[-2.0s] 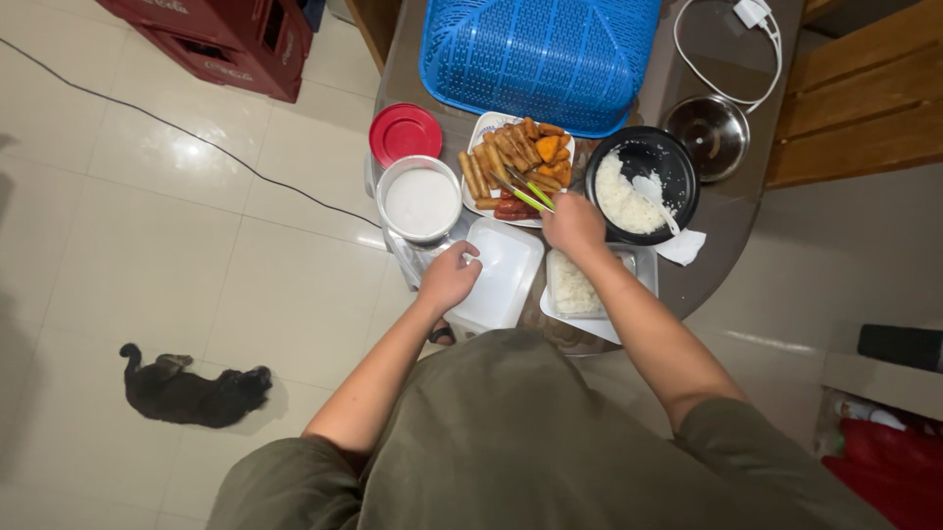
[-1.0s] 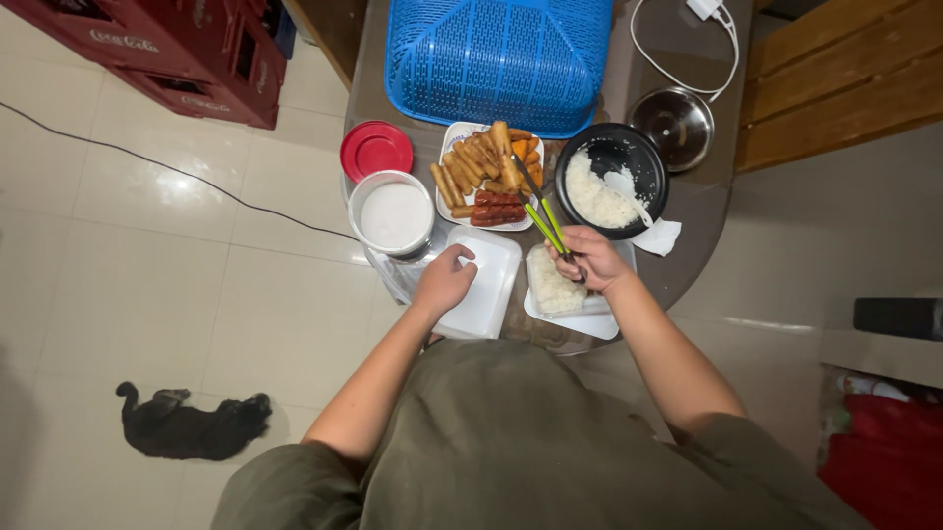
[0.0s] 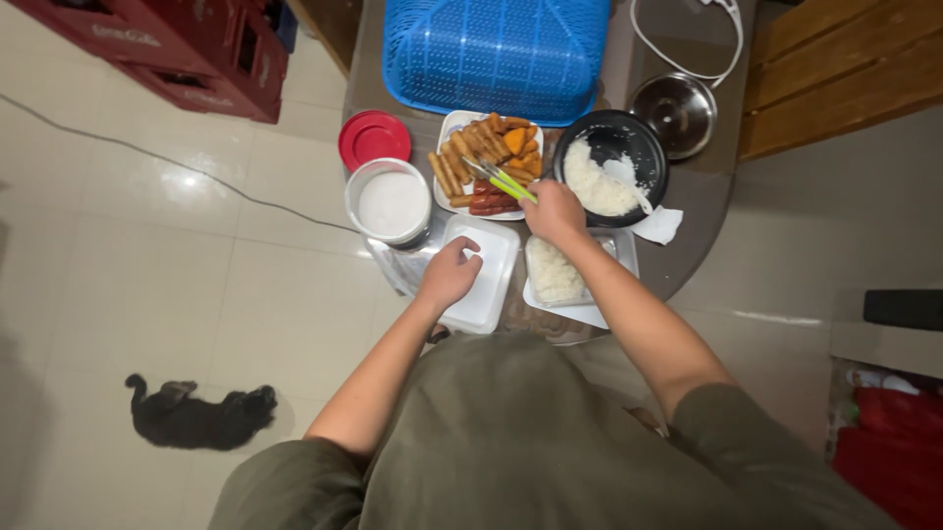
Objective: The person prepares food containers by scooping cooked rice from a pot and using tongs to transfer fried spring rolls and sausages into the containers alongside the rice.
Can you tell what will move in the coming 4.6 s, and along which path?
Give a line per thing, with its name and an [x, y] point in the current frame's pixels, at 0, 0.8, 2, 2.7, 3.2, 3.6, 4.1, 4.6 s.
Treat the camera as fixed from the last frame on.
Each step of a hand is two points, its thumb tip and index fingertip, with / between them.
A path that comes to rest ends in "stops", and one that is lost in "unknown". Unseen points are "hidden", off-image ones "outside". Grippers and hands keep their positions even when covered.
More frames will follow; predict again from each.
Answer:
green-handled metal tongs: [505, 181] [481, 199] [635, 233] [628, 292] [628, 292] [631, 293] [612, 241] [524, 184]
clear food container with rice: [579, 269] [579, 269] [579, 269] [615, 277] [618, 274] [621, 275] [609, 281] [609, 281]
fried spring roll: [466, 156] [447, 176] [615, 186] [640, 265] [637, 269] [638, 271] [648, 274] [648, 274]
left hand: [476, 261]/[476, 251] [470, 262]/[469, 251] [500, 264]/[498, 252] [539, 262]/[536, 253] [533, 264]/[529, 254] [530, 262]/[527, 253] [508, 260]/[505, 248] [483, 269]/[479, 257]
right hand: [522, 201]/[527, 197] [496, 214]/[504, 213] [654, 267]/[658, 254] [641, 316]/[647, 318] [644, 314]/[652, 316] [645, 315]/[656, 318] [630, 269]/[636, 258] [541, 203]/[554, 203]

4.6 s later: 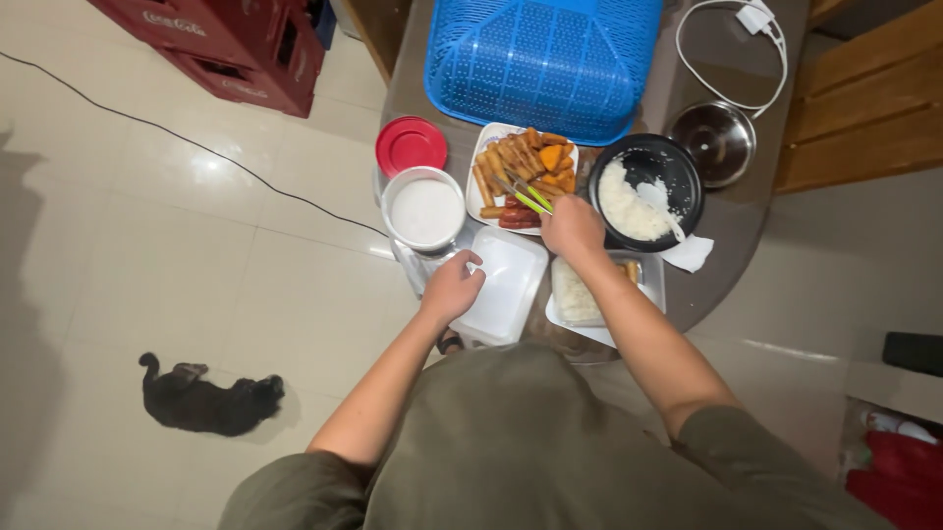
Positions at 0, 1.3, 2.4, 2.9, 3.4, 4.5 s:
green-handled metal tongs: [528, 194] [542, 188] [573, 234] [565, 222] [519, 189] [512, 216]
fried spring roll: hidden [526, 158] [540, 170] [523, 171] [486, 171] [476, 185]
right hand: [543, 215]/[556, 216] [560, 215]/[567, 213] [595, 253]/[576, 259] [589, 251]/[582, 261] [536, 209]/[541, 208] [525, 232]/[535, 231]

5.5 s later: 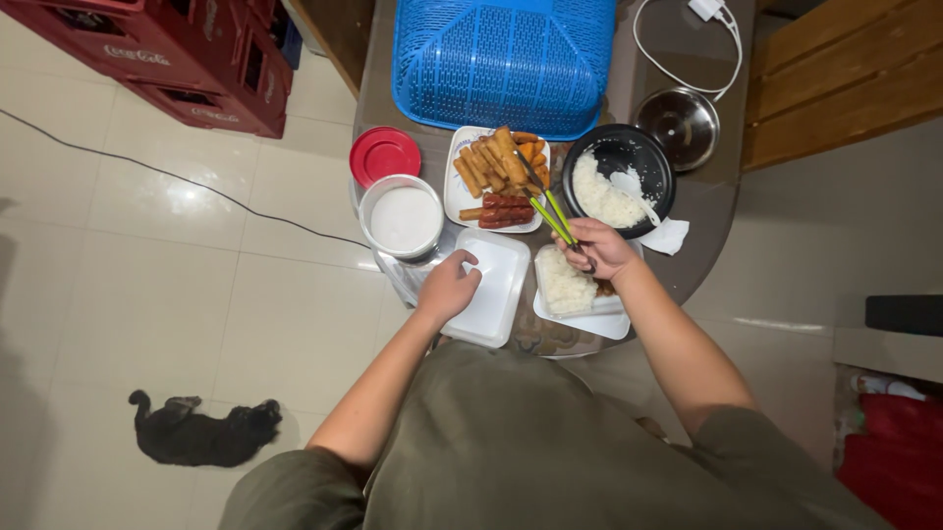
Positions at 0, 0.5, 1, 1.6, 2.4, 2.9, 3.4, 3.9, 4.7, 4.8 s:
green-handled metal tongs: [550, 213] [584, 228] [625, 304] [605, 284] [606, 290] [612, 287] stops
fried spring roll: [510, 155] [544, 185] [611, 261] [605, 259] [614, 261] stops
left hand: [475, 275]/[474, 264] [488, 271]/[487, 261] [526, 273]/[527, 265] [525, 269]/[525, 258] [520, 269]/[519, 259] stops
right hand: [574, 226]/[557, 235] [605, 257]/[610, 245] [636, 328]/[641, 326] [623, 312]/[623, 313] [631, 311]/[635, 310] [643, 303]/[643, 302] [642, 298]/[642, 298] [636, 300]/[639, 299] [633, 298]/[637, 298] [640, 302]/[643, 298]

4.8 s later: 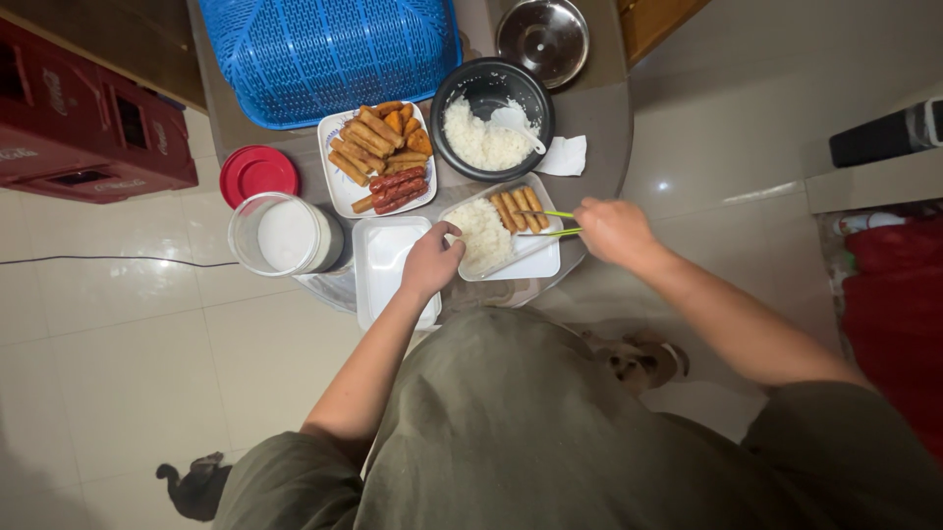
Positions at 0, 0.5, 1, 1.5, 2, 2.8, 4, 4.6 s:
green-handled metal tongs: [554, 224] [556, 215] [554, 208] [564, 219] [563, 223] [464, 143] [445, 166] [429, 184]
clear food container with rice: [498, 227] [495, 226] [494, 225] [495, 227] [499, 226] [519, 224] stops
left hand: [459, 246]/[455, 235] [458, 246]/[456, 236] [459, 247]/[457, 237] [457, 249]/[454, 239] [456, 245]/[454, 236] [439, 254]/[434, 245] stops
right hand: [585, 230]/[586, 224] [593, 211]/[590, 211] [591, 210]/[591, 210] [603, 220]/[604, 222] [606, 229]/[606, 225] [489, 158]/[500, 152] [468, 180]/[475, 173] [447, 197]/[453, 190]

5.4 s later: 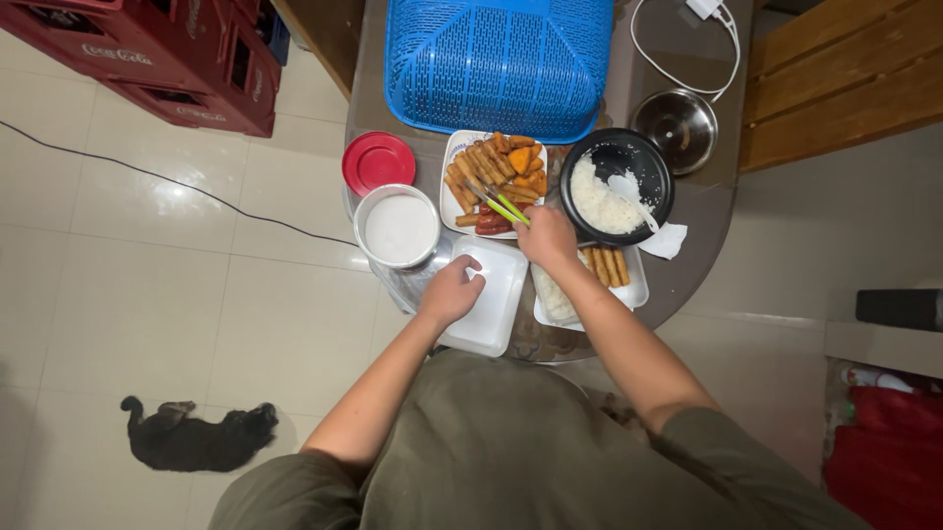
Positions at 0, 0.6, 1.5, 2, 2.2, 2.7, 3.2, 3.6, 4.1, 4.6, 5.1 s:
green-handled metal tongs: [504, 206] [545, 183] [582, 205] [642, 273] [670, 300] [635, 302] [630, 289] [635, 301] [622, 301] [645, 246] [555, 167]
orange breaded nugget: [519, 159] [519, 160] [544, 151] [597, 242] [629, 288] [610, 308] [597, 302] stops
left hand: [478, 281]/[475, 269] [480, 281]/[478, 270] [490, 281]/[488, 270] [509, 282]/[505, 275] [512, 288]/[509, 278] [514, 301]/[509, 292] [515, 303]/[510, 292] [516, 304]/[511, 292] [516, 303]/[512, 291] [507, 298]/[504, 291] [507, 294]/[504, 284]
right hand: [516, 224]/[523, 221] [560, 205]/[568, 210] [608, 232]/[598, 232] [672, 301]/[673, 284] [707, 321]/[706, 306] [672, 312]/[676, 309] [662, 296]/[665, 290] [673, 307]/[676, 305] [658, 304]/[663, 305] [675, 272]/[678, 253] [574, 183]/[580, 177]

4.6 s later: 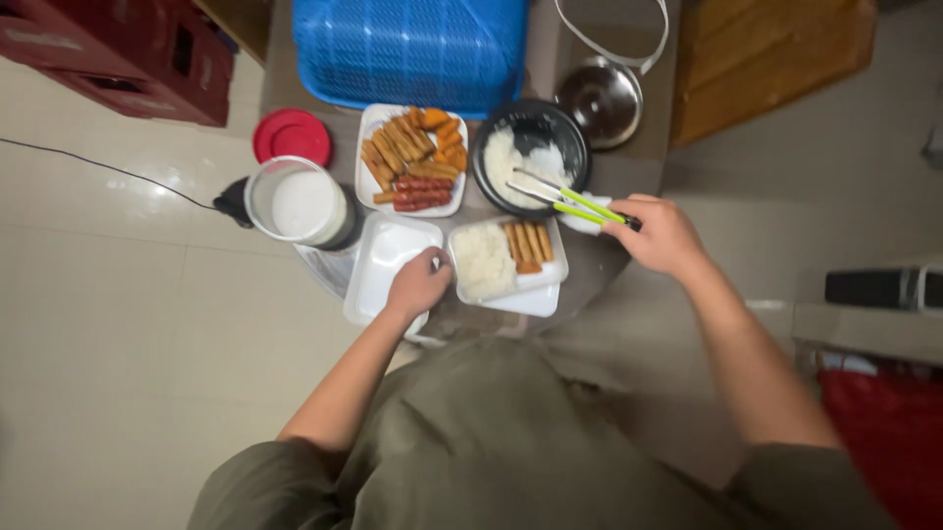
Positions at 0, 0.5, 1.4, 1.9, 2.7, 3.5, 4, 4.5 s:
green-handled metal tongs: [575, 203] [485, 130] [491, 125] [586, 198] [583, 266] [581, 269] [575, 194] [478, 136]
orange breaded nugget: [433, 118] [433, 118] [439, 107] [525, 171] [538, 270] [535, 275] [543, 272] [543, 272]
right hand: [604, 227]/[608, 208] [505, 145]/[511, 139] [517, 142]/[520, 133] [627, 227]/[619, 220] [616, 273]/[616, 266] [615, 274]/[615, 269] [605, 224]/[606, 210] [496, 159]/[507, 155]

